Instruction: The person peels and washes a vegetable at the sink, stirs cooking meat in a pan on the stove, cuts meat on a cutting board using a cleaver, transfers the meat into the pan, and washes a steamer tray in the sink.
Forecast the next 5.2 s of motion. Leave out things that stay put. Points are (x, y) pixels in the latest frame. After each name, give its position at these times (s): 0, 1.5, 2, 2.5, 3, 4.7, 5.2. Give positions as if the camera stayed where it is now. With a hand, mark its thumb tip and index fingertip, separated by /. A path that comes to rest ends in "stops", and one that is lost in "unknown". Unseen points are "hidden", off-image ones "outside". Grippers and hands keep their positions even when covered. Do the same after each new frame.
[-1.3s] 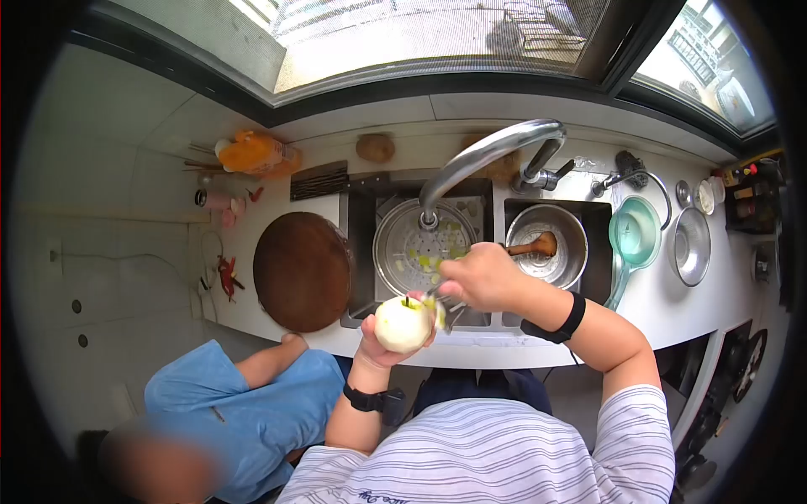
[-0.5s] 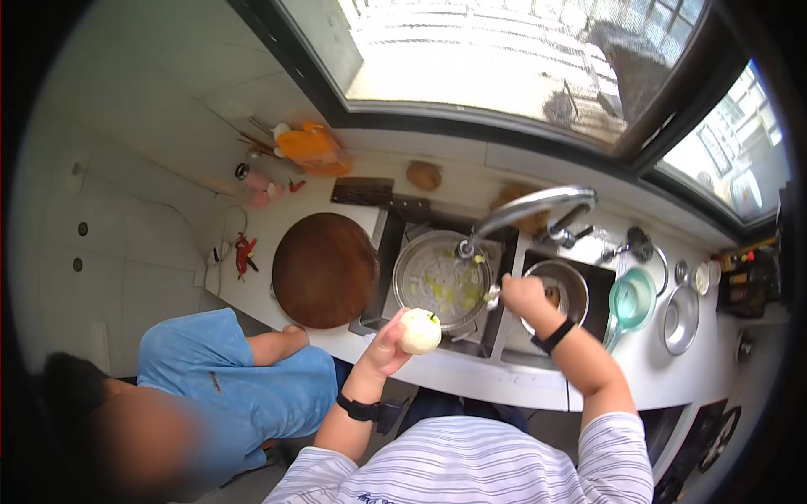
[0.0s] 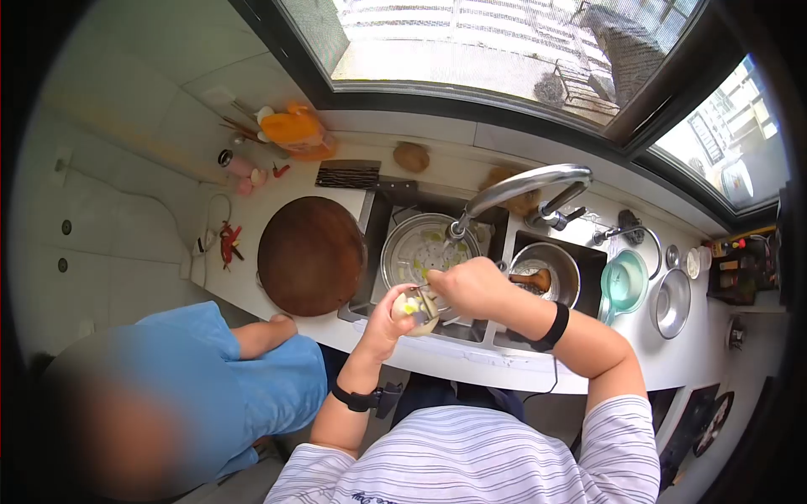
pale round peeled fruit: (414, 312) (358, 295) (457, 240) (362, 289) (300, 309) hidden hidden
metal vegetable peeler: (426, 301) (457, 282) (509, 284) (471, 268) (449, 238) hidden hidden
left hand: (419, 319)/(416, 286) (338, 290)/(363, 284) (443, 223)/(458, 230) (343, 283)/(364, 282) (278, 314)/(300, 309) unknown
right hand: (443, 290)/(446, 286) (441, 262)/(441, 266) (511, 260)/(503, 255) (462, 272)/(467, 254) (447, 233)/(440, 232) unknown

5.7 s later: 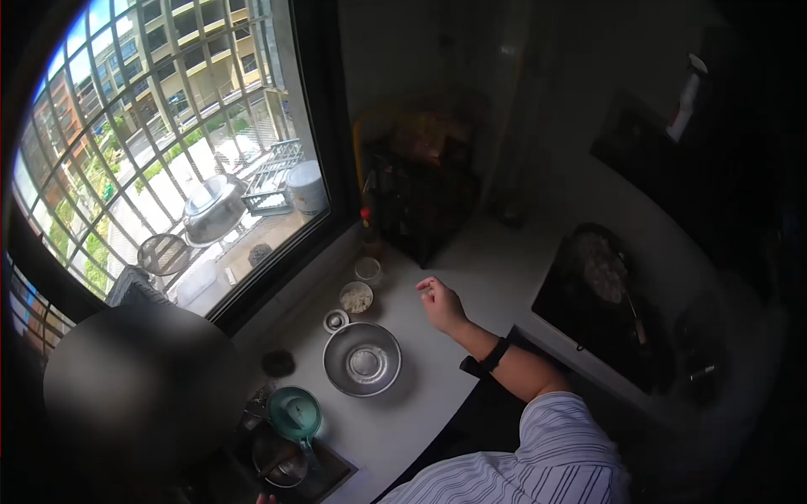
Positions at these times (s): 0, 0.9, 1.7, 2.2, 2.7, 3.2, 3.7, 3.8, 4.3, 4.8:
metal ladle with wooden handle: (632, 306) (629, 292) (607, 299) (628, 281) (658, 296) (634, 305) (647, 266) (641, 265) (625, 278) (652, 303)

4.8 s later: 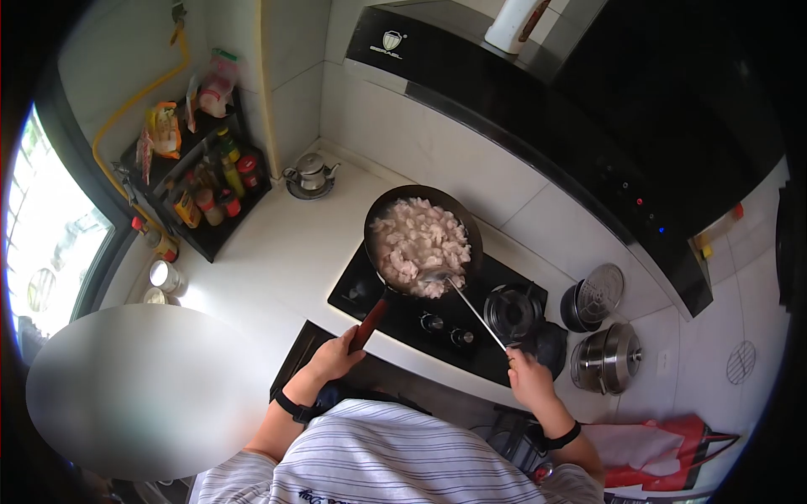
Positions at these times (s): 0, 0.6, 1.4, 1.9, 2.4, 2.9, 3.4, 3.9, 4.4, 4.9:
metal ladle with wooden handle: (477, 315) (452, 288) (464, 287) (467, 280) (451, 298) (462, 248) (452, 280) (469, 304) (480, 272) (460, 296)
left hand: (364, 355)/(355, 328) (364, 355)/(355, 328) (362, 355)/(356, 326) (362, 357)/(354, 329) (362, 356)/(355, 329) (363, 357)/(354, 330) (362, 356)/(354, 330) (365, 355)/(357, 324) (358, 360)/(352, 332) (335, 365)/(335, 359)
right hand: (510, 371)/(510, 349) (471, 346)/(476, 328) (491, 322)/(477, 319) (473, 317)/(471, 310) (467, 330)/(462, 323) (465, 294)/(470, 280) (513, 325)/(498, 307) (499, 355)/(499, 334) (493, 323)/(497, 307) (466, 315)/(463, 309)

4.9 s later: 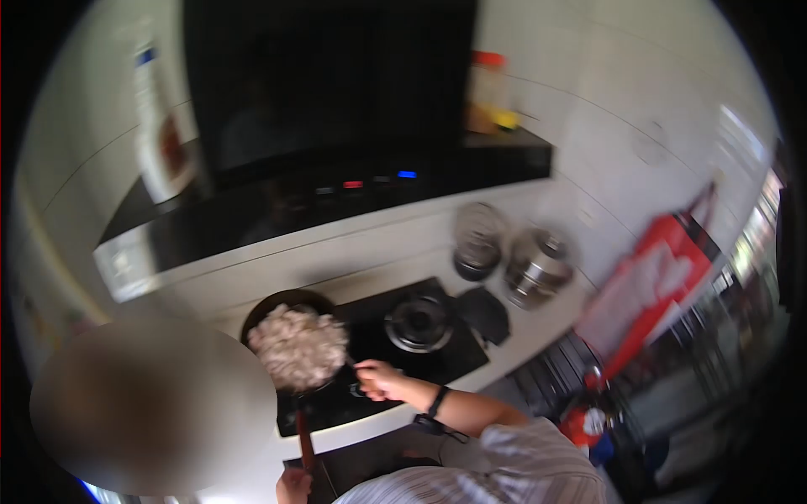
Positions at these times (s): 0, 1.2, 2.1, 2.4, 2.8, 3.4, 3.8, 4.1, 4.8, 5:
metal ladle with wooden handle: (345, 360) (354, 380) (354, 380) (354, 380) (354, 380) (354, 380) hidden hidden hidden hidden
steel cleaver: hidden hidden hidden (585, 241) (578, 288) hidden hidden hidden hidden hidden

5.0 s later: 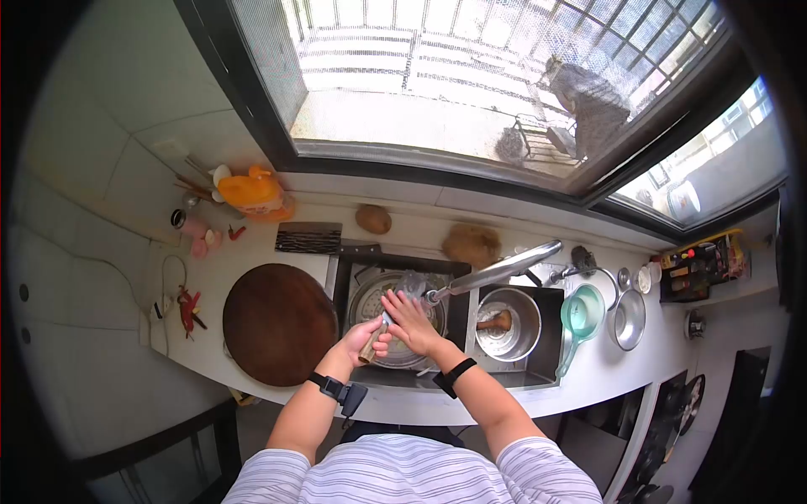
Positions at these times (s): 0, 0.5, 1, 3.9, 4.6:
steel cleaver: (400, 302) (410, 302) (415, 320) hidden hidden
left hand: (380, 315)/(389, 327) (383, 328)/(383, 313) (383, 336)/(384, 330) unknown
right hand: (390, 328)/(386, 298) (412, 329)/(418, 308) (402, 336)/(396, 311) (343, 488)/(342, 481) outside

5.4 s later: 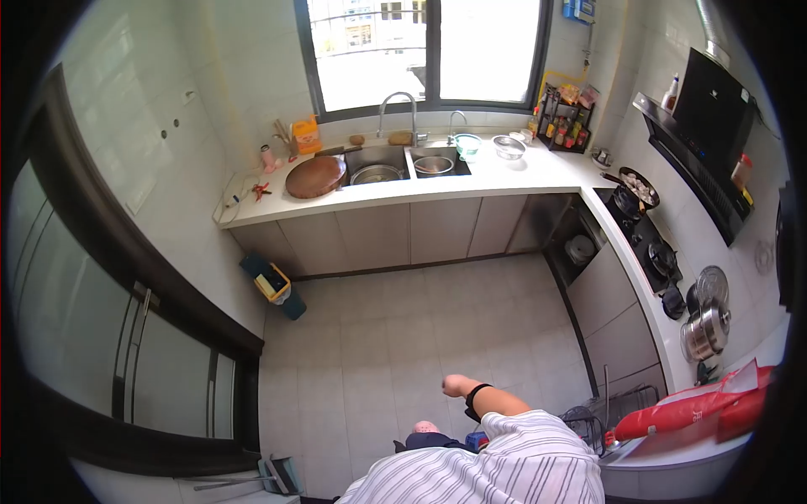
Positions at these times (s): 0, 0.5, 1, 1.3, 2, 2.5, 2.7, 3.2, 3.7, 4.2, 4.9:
metal ladle with wooden handle: hidden hidden hidden hidden (639, 201) (639, 201) (639, 201) (643, 213) (643, 209) (656, 203) (642, 200)
left hand: (311, 441)/(315, 443) (312, 484)/(316, 485) (324, 489)/(327, 489) (301, 484)/(303, 486) (432, 275)/(430, 273) (546, 173)/(547, 173) (581, 168)/(582, 168) (608, 173)/(606, 174) (612, 180)/(608, 182) stops
right hand: (450, 391)/(450, 391) (452, 385)/(455, 384) (437, 391)/(438, 389) (461, 427)/(463, 424) (604, 289)/(607, 284) (635, 211)/(638, 208) (638, 200)/(644, 194) (649, 213)/(653, 212) (652, 203)/(654, 204) (654, 197)/(657, 197) (645, 196)/(648, 193)

